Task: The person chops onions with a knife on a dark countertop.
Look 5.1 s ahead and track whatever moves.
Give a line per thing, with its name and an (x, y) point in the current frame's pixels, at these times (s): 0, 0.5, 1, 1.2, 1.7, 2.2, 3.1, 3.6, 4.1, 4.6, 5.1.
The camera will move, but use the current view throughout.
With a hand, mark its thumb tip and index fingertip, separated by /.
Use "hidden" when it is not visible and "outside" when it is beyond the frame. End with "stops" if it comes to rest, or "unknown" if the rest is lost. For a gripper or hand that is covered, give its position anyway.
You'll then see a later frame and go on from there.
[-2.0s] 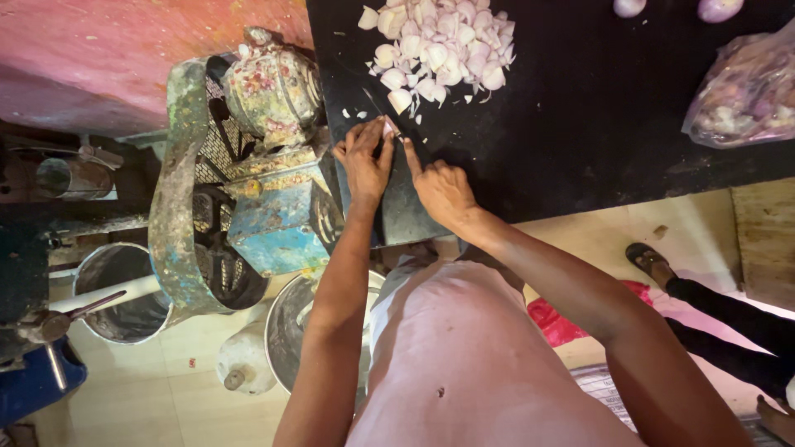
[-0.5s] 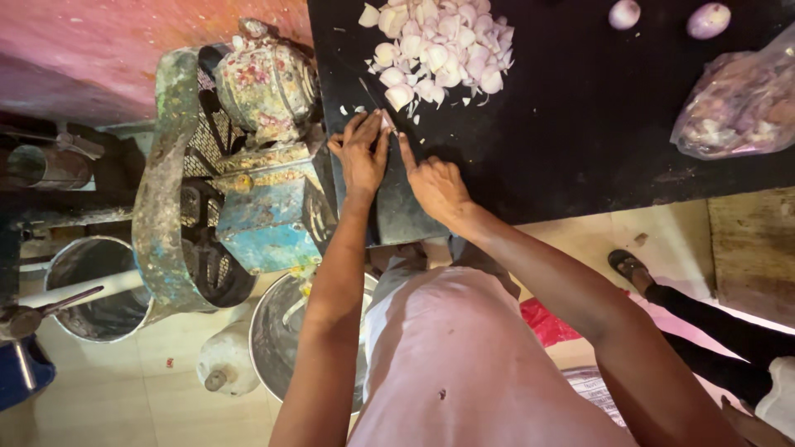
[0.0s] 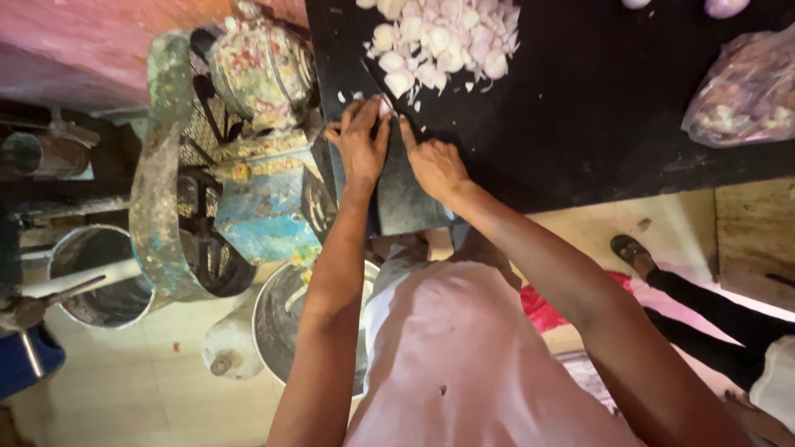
long knife with blue and yellow handle: (401, 119) (412, 125) (429, 129) (435, 131) (441, 127) (418, 137) (398, 132) (399, 128) (402, 132) (401, 134) (411, 142)
left hand: (389, 121)/(380, 101) (390, 120)/(379, 100) (396, 122)/(381, 97) (400, 122)/(385, 93) (390, 118)/(382, 98) (379, 123)/(376, 116) (379, 117)/(378, 107) (375, 117)/(377, 107) (374, 118)/(372, 110) (374, 123)/(375, 116) (378, 124)/(377, 117)
right hand: (425, 163)/(409, 118) (428, 158)/(418, 115) (435, 152)/(434, 116) (438, 152)/(437, 116) (452, 157)/(444, 120) (440, 175)/(425, 132) (421, 166)/(404, 123) (428, 165)/(407, 121) (427, 165)/(408, 129) (425, 171)/(405, 128) (432, 169)/(414, 135)

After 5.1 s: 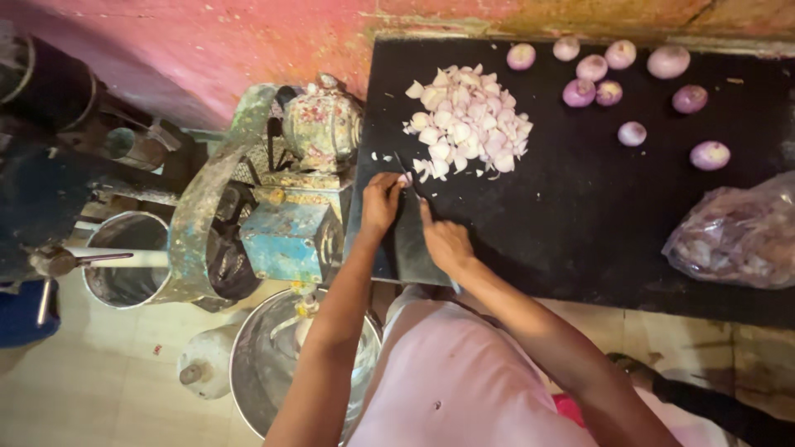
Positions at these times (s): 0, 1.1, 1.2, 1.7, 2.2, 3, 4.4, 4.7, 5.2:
long knife with blue and yellow handle: (424, 206) (464, 223) (466, 223) (476, 216) (478, 209) (446, 195) (451, 198) stops
small peeled onion piece: (405, 180) (404, 197) (408, 198) (412, 192) (416, 186) (433, 185) stops
left hand: (399, 184)/(400, 178) (408, 206)/(404, 186) (409, 205)/(404, 179) (414, 199)/(414, 187) (414, 196)/(417, 178) (428, 189)/(431, 179) (433, 187)/(434, 179) stops
right hand: (436, 234)/(428, 201) (461, 225)/(463, 202) (464, 227)/(466, 204) (475, 222)/(478, 199) (476, 213)/(481, 190) (452, 225)/(448, 194) (459, 224)/(454, 195) (465, 230)/(455, 196) (462, 232)/(456, 199)

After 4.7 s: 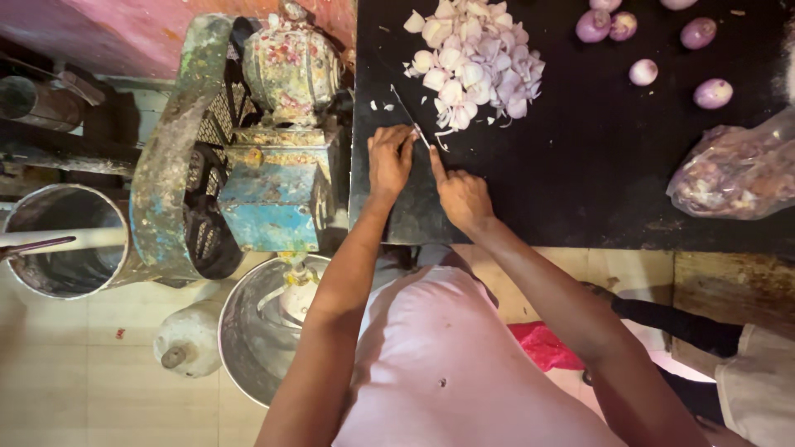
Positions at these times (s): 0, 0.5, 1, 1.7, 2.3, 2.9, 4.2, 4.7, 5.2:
long knife with blue and yellow handle: (431, 149) (432, 151) (460, 159) (436, 151) (464, 147) (453, 176) (560, 146) (548, 148) (560, 147)
small peeled onion piece: (414, 134) (417, 133) (419, 133) (419, 132) (417, 132) (374, 109) hidden hidden hidden
large peeled onion: (678, 3) (678, 3) (678, 3) (678, 3) (678, 3) (678, 3) (678, 3) (678, 3) outside
left hand: (412, 138)/(413, 129) (416, 142)/(414, 132) (414, 139)/(416, 129) (415, 139)/(417, 130) (415, 137)/(417, 129) (376, 134)/(375, 109) (468, 67)/(477, 37) (583, 33)/(608, 15) (621, 17)/(627, 0)
right hand: (448, 183)/(436, 146) (443, 185)/(436, 149) (458, 170)/(458, 144) (440, 174)/(438, 146) (465, 164)/(467, 140) (458, 184)/(453, 164) (559, 143)/(562, 146) (549, 155)/(549, 158) (558, 160)/(562, 161)

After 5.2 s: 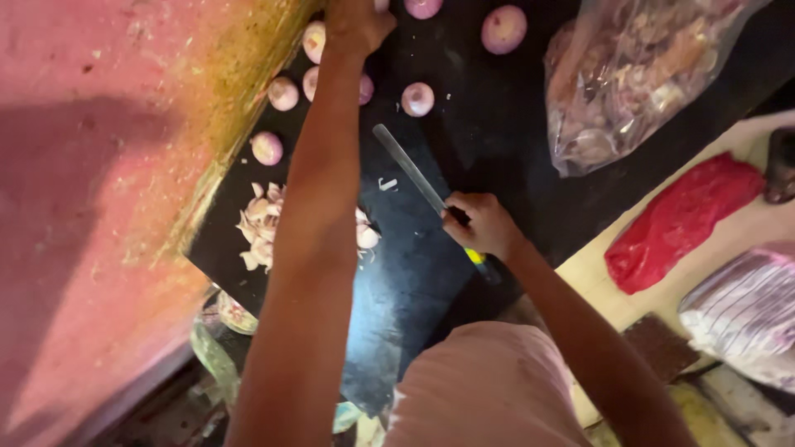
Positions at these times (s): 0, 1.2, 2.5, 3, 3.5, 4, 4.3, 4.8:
long knife with blue and yellow handle: (436, 204) (332, 304) (295, 327) (304, 326) (312, 314) stops
large peeled onion: (376, 5) (282, 315) (271, 299) (268, 304) (273, 297) stops
left hand: (392, 15)/outside (302, 321)/(262, 317) (289, 316)/(249, 308) (285, 322)/(241, 313) (260, 327)/(225, 321) (208, 253)/(158, 247) (210, 251)/(167, 250) (212, 253)/(167, 250)
right hand: (443, 217)/(449, 213) (344, 313)/(344, 304) (327, 345)/(298, 326) (314, 345)/(315, 321) (319, 330)/(333, 310) (321, 327)/(336, 310) (325, 328)/(339, 310) (324, 318)/(328, 317)

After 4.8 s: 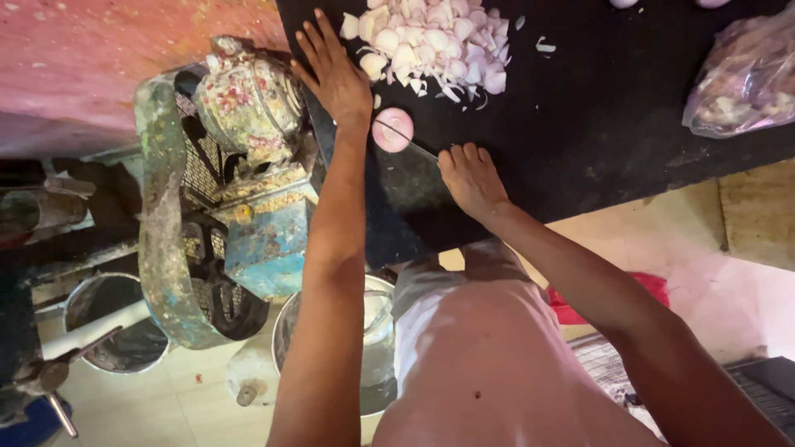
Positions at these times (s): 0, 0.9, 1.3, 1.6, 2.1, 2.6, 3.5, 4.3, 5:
long knife with blue and yellow handle: (432, 155) (435, 157) (469, 144) (515, 130) (592, 115) (585, 116) (494, 149) (408, 162) (417, 164)
large peeled onion: (393, 129) (393, 129) (393, 129) (404, 119) (424, 14) outside (376, 156) (369, 148) (367, 146)
peeled onion half: hidden (403, 128) (403, 128) (412, 117) (438, 12) (484, 25) hidden hidden hidden
left hand: (343, 56)/(315, 18) (337, 64)/(299, 37) (420, 164)/(364, 122) (419, 134)/(395, 89) (443, 39)/outside outside (392, 170)/(371, 134) (379, 160)/(361, 137) (374, 155)/(361, 131)
right hand: (442, 168)/(448, 167) (441, 167)/(446, 160) (473, 158)/(480, 158) (519, 148)/(527, 146) (583, 137)/(581, 146) (581, 141)/(579, 151) (495, 173)/(505, 137) (424, 197)/(413, 165) (434, 198)/(424, 166)

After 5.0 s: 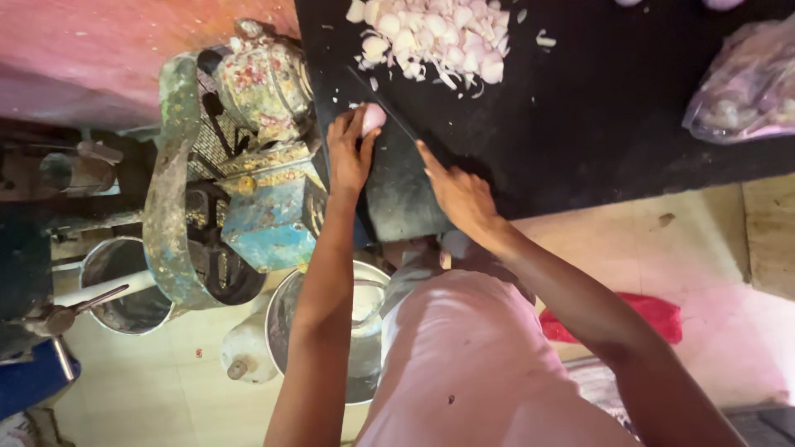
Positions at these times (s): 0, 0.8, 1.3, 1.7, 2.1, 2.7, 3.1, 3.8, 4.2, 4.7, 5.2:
long knife with blue and yellow handle: (416, 140) (441, 161) (402, 135) (432, 154) (411, 138) (426, 156) (432, 141) (403, 134) (434, 170) (412, 142) (413, 145)
right hand: (430, 176)/(423, 143) (452, 191)/(440, 165) (417, 170)/(407, 137) (443, 184)/(431, 155) (422, 172)/(415, 138) (438, 181)/(425, 153) (439, 178)/(434, 146) (418, 164)/(404, 134) (449, 191)/(434, 164) (425, 176)/(415, 144) (427, 175)/(416, 146)

